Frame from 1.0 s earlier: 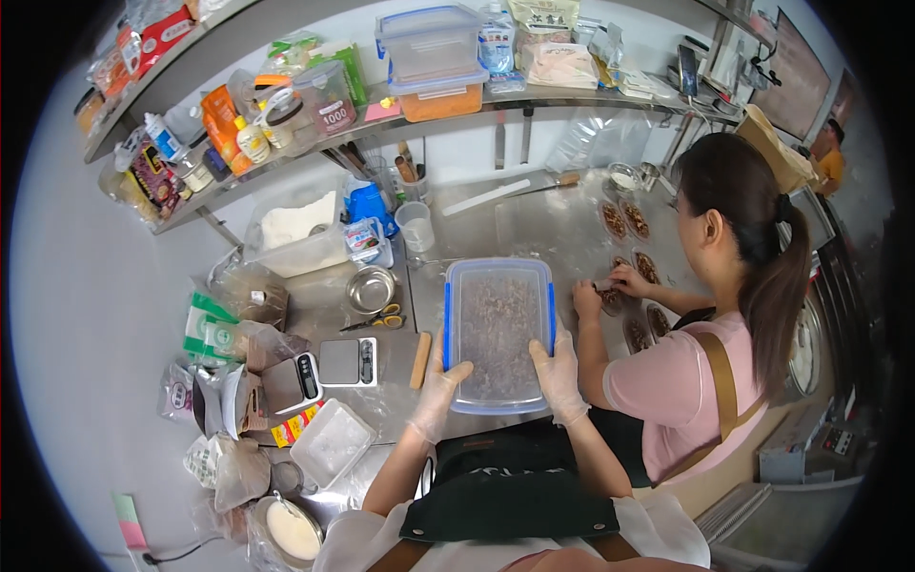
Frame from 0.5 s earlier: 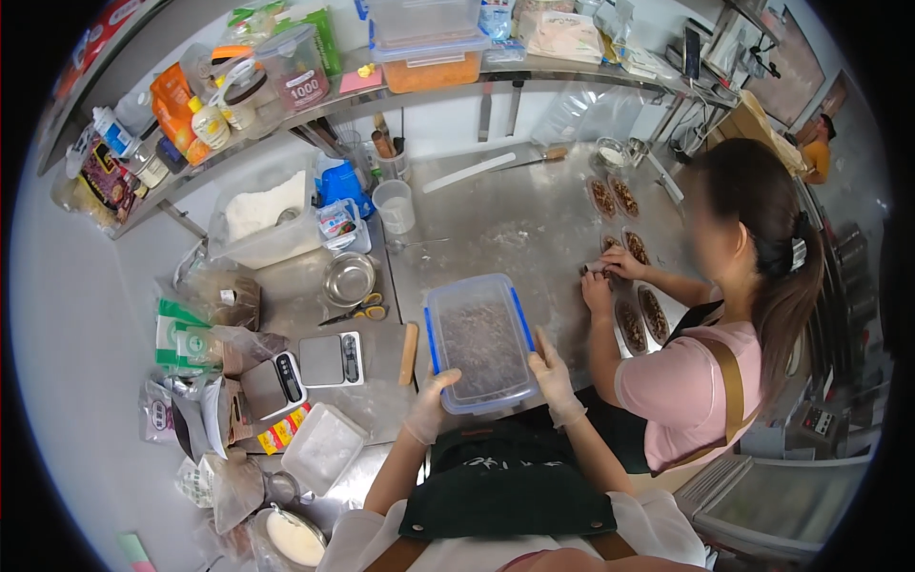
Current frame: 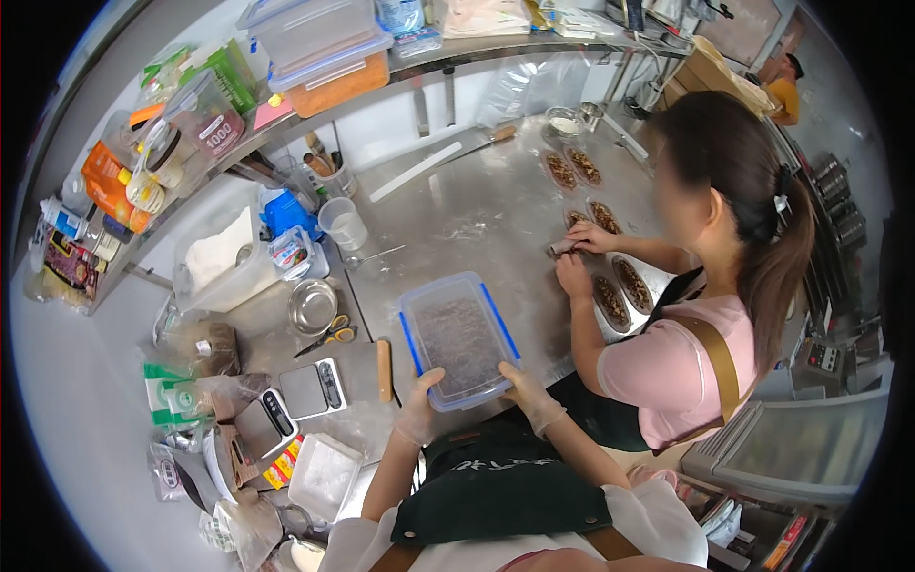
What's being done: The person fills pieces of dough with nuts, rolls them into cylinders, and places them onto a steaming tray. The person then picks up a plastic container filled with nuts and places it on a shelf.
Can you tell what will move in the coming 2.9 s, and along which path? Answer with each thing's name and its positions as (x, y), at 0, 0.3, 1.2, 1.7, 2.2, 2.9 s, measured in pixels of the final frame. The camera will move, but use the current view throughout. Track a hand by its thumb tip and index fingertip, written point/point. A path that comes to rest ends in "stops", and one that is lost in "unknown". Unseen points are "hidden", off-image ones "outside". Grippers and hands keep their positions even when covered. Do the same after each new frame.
clear plastic nut container with blue-clip lid: (459, 340) (464, 315) (432, 9) outside outside outside
left hand: (442, 372)/(447, 348) (446, 353)/(435, 326) (322, 9)/(342, 13) outside (413, 340)/(412, 326) (504, 405)/(500, 396)
right hand: (498, 363)/(494, 361) (510, 347)/(502, 341) (572, 37)/(516, 29) outside (444, 330)/(447, 311) (564, 485)/(566, 483)

